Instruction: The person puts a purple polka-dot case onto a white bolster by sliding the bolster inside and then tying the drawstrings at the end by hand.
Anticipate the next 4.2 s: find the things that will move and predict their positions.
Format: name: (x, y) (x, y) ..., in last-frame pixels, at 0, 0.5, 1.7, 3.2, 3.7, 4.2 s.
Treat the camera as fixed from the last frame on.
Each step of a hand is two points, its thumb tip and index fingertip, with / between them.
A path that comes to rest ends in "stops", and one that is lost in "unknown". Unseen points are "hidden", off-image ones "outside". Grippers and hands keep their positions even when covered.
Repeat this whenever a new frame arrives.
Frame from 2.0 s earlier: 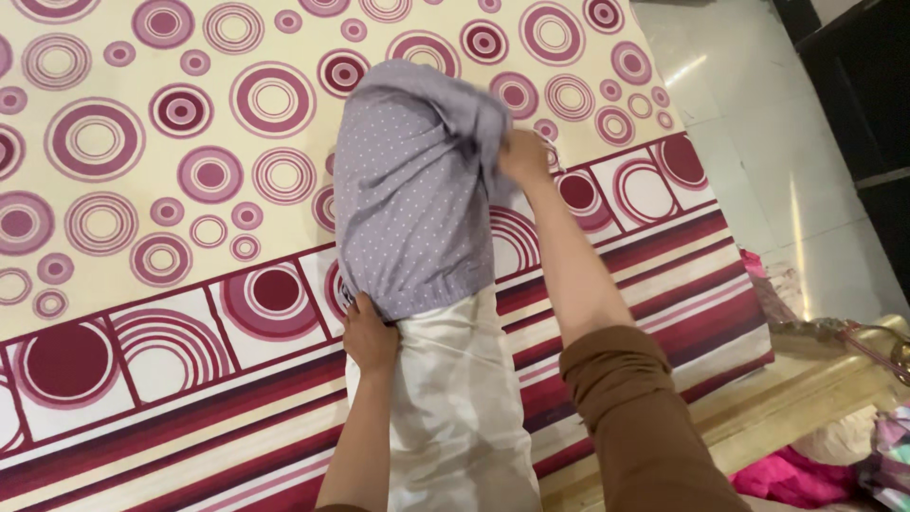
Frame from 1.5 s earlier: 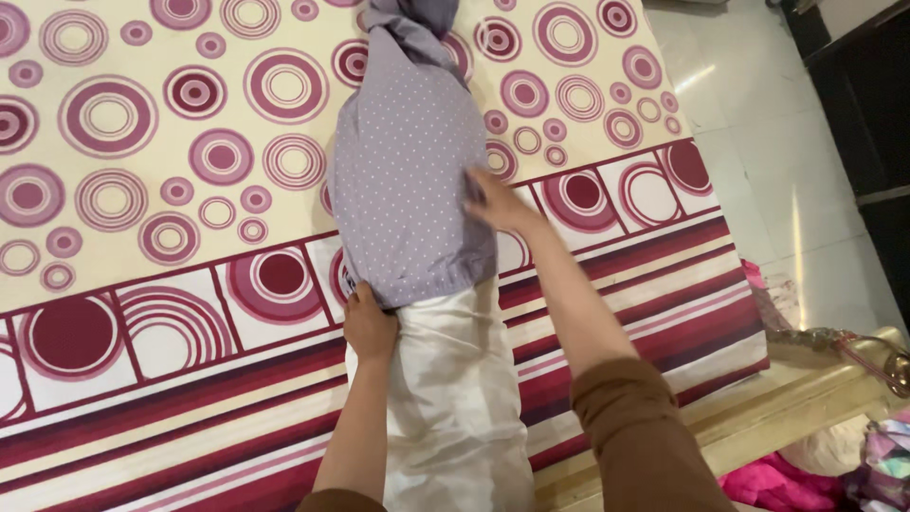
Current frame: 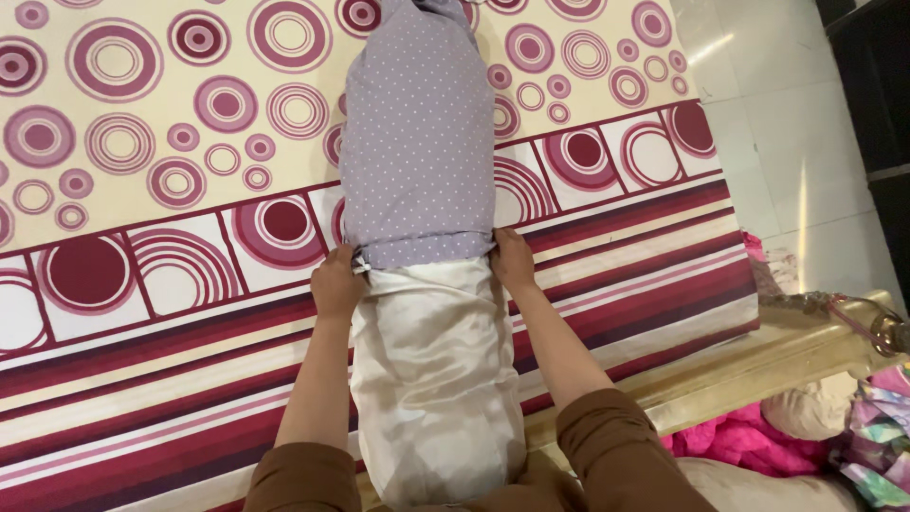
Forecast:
purple polka-dot bolster case: (419, 142) (417, 156) (413, 185) (434, 183) (439, 144) (418, 147)
white bolster: (431, 363) (431, 375) (431, 408) (458, 390) (476, 385) (475, 373)
left hand: (352, 271)/(351, 252) (356, 305)/(350, 292) (383, 335)/(385, 329) (378, 356)/(365, 338) (441, 308)/(428, 283) (438, 315)/(439, 301)
right hand: (498, 248)/(492, 233) (497, 278)/(499, 277) (474, 332)/(464, 320) (523, 301)/(520, 286) (490, 261)/(489, 256) (404, 284)/(394, 268)

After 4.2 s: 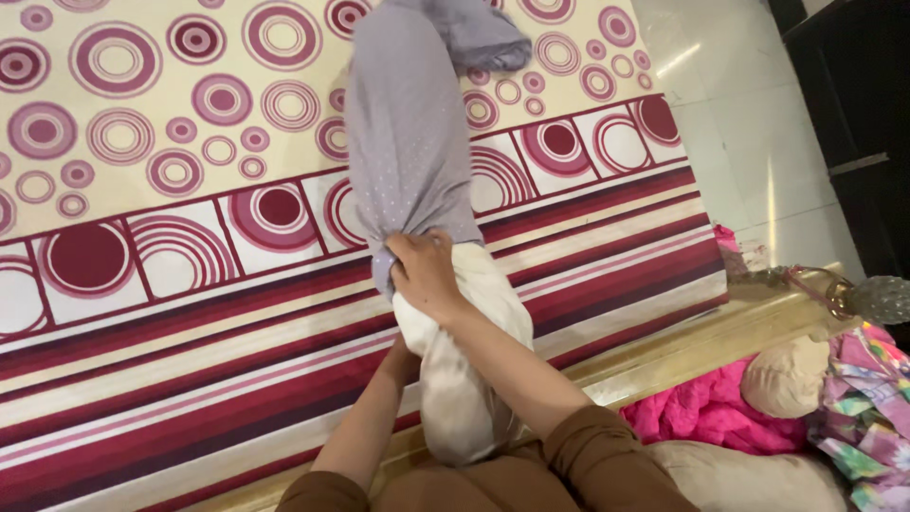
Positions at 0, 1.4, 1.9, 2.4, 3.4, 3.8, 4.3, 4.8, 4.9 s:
purple polka-dot bolster case: (409, 135) (371, 159) (382, 179) (377, 168) (396, 198) (392, 184) (398, 169) (394, 147) (390, 162)
white bolster: (469, 356) (413, 366) (430, 382) (428, 376) (438, 411) (431, 387) (432, 377) (437, 365) (441, 373)
left hand: (432, 303)/(433, 291) (325, 322)/(318, 303) (340, 373)/(342, 362) (362, 323)/(353, 301) (377, 341)/(370, 351) (361, 252)/(335, 257) (343, 206)/(330, 190) (352, 219)/(349, 210) (354, 233)/(349, 226)
right hand: (397, 264)/(388, 248) (467, 286)/(462, 265) (492, 312)/(484, 304) (471, 292)/(466, 259) (471, 338)/(488, 348) (460, 259)/(469, 249) (479, 169)/(479, 178) (475, 182)/(474, 184) (466, 196)/(467, 197)

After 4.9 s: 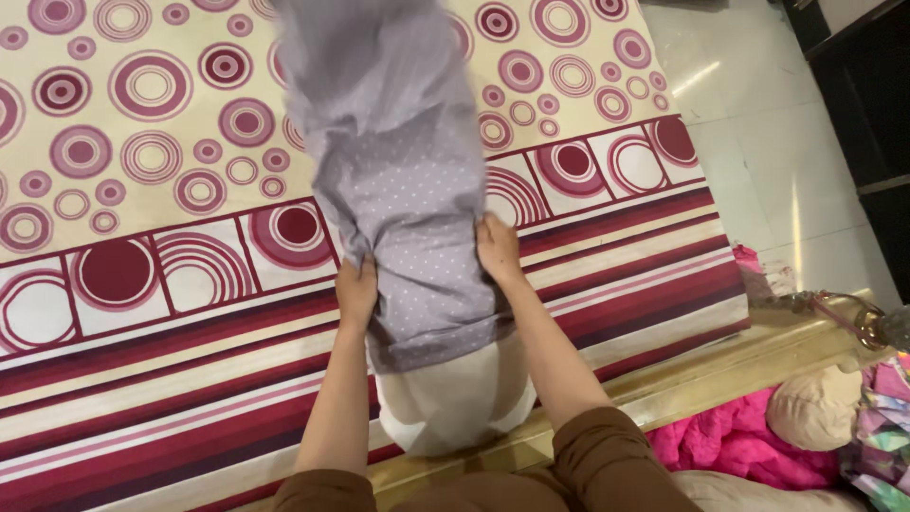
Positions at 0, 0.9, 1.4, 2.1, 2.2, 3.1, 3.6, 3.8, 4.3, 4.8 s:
purple polka-dot bolster case: (405, 185) (414, 214) (416, 214) (416, 210) (416, 208) (423, 218) (420, 235) (421, 244) (418, 218) (418, 231)
white bolster: (454, 398) (459, 412) (448, 408) (459, 406) (462, 402) (452, 407) (457, 423) (459, 430) (451, 411) (456, 419)
left hand: (368, 255)/(363, 248) (362, 337)/(355, 348) (366, 272)/(345, 259) (372, 338)/(373, 339) (364, 328)/(362, 327) (370, 253)/(370, 238) (368, 316)/(369, 315) (375, 328)/(374, 327) (363, 255)/(360, 250) (355, 302)/(353, 302)
right hand: (481, 219)/(481, 219) (502, 301)/(507, 304) (502, 322)/(505, 323) (481, 241)/(473, 232) (488, 259)/(480, 252) (470, 261)/(476, 246) (493, 304)/(496, 305) (493, 321)/(497, 324) (474, 243)/(479, 229) (496, 280)/(496, 278)

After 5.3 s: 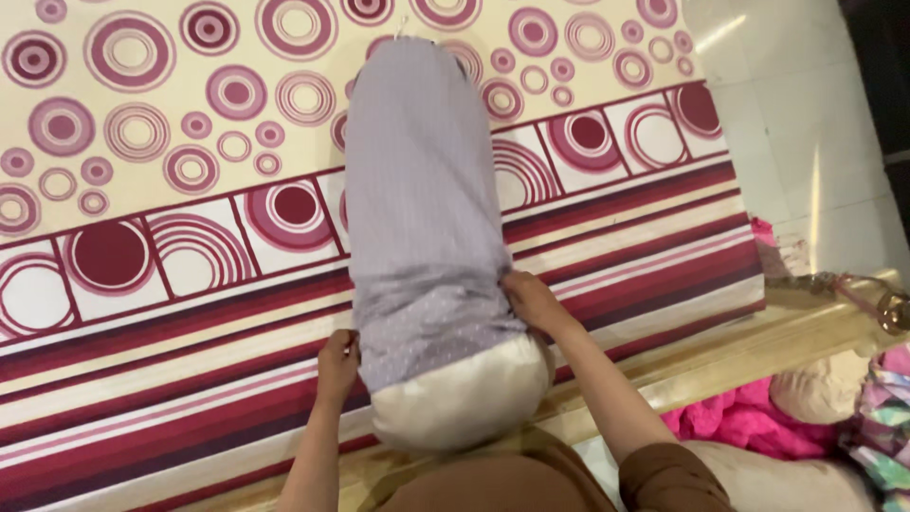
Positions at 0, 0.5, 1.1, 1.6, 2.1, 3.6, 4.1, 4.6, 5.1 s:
purple polka-dot bolster case: (424, 213) (415, 177) (433, 59) (420, 124) (421, 187) (424, 199) (433, 186) (420, 203) (427, 228)
white bolster: (462, 395) (457, 375) (457, 240) (440, 311) (448, 382) (436, 371) hidden hidden hidden
left hand: (357, 340)/(357, 328) (394, 330)/(367, 299) (365, 165)/(300, 147) (367, 270)/(365, 258) (377, 363)/(374, 345) (407, 387)/(388, 360) (450, 376)/(447, 370) (387, 356)/(376, 342) (379, 366)/(382, 359)
right hand: (507, 288)/(501, 281) (511, 281)/(511, 266) (559, 120)/(580, 92) (494, 241)/(500, 235) (509, 330)/(512, 317) (489, 379)/(501, 330) (440, 284)/(449, 256) (513, 332)/(509, 308) (524, 322)/(527, 318)

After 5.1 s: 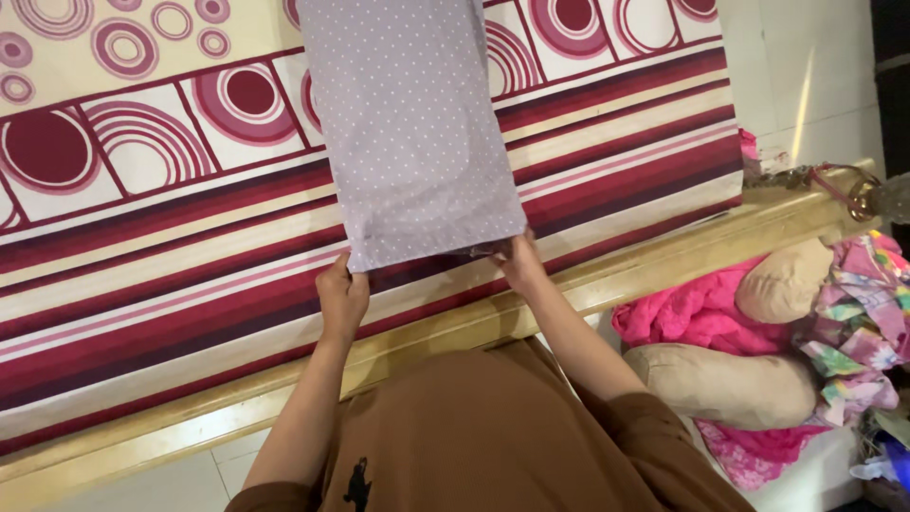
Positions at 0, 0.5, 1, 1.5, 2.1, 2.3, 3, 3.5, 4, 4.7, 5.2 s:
purple polka-dot bolster case: (409, 114) (405, 128) (409, 142) (401, 134) (392, 152) (394, 149) (402, 144) (398, 148) (389, 133) (364, 173) (378, 185)
left hand: (360, 259)/(362, 254) (348, 278)/(362, 282) (336, 295)/(343, 301) (326, 305)/(317, 307) (354, 288)/(315, 265) (397, 284)/(360, 243) (420, 281)/(420, 278) (399, 313)/(383, 283) (415, 245)/(427, 215) (406, 330)/(384, 304) (401, 315)/(391, 314)
right hand: (512, 224)/(516, 222) (451, 250)/(472, 237) (479, 256)/(478, 251) (484, 274)/(483, 270) (481, 283)/(476, 274) (480, 281)/(474, 272) (489, 285)/(496, 246) (503, 275)/(503, 274) (421, 275)/(406, 273) (396, 323)/(392, 319) (450, 289)/(440, 251)

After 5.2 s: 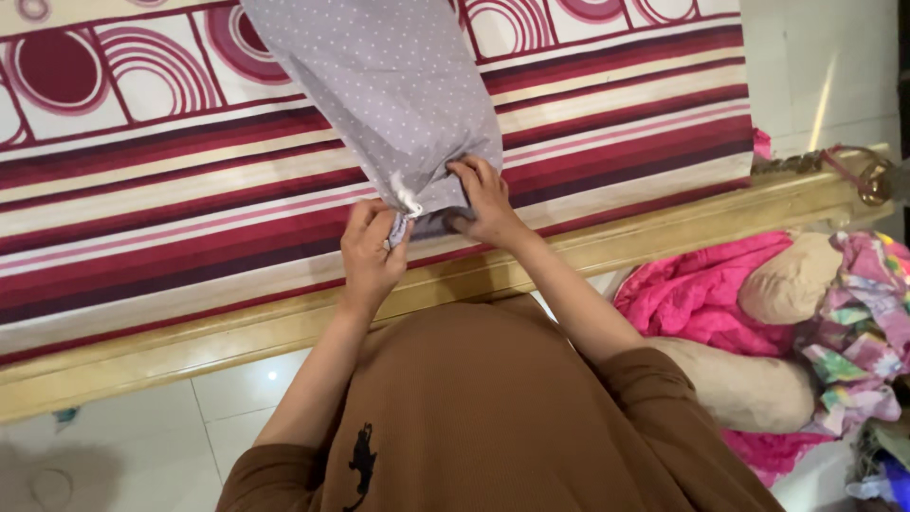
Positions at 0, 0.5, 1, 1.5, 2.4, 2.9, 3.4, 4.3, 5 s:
purple polka-dot bolster case: (391, 88) (376, 62) (340, 22) (354, 31) (347, 42) (340, 44) (338, 53) (340, 67) (350, 78)
left hand: (407, 222)/(397, 219) (394, 195)/(398, 193) (372, 173)/(368, 174) (425, 183)/(422, 184) (427, 188)/(424, 190) (395, 174)/(403, 177) (390, 187)/(390, 189) (416, 234)/(416, 182) (456, 230)/(448, 231)
right hand: (458, 213)/(449, 171) (513, 151)/(497, 127) (489, 173)/(468, 141) (439, 172)/(440, 165) (480, 131)/(480, 150) (445, 178)/(443, 148) (430, 199)/(426, 162) (407, 216)/(401, 210) (517, 235)/(521, 251)

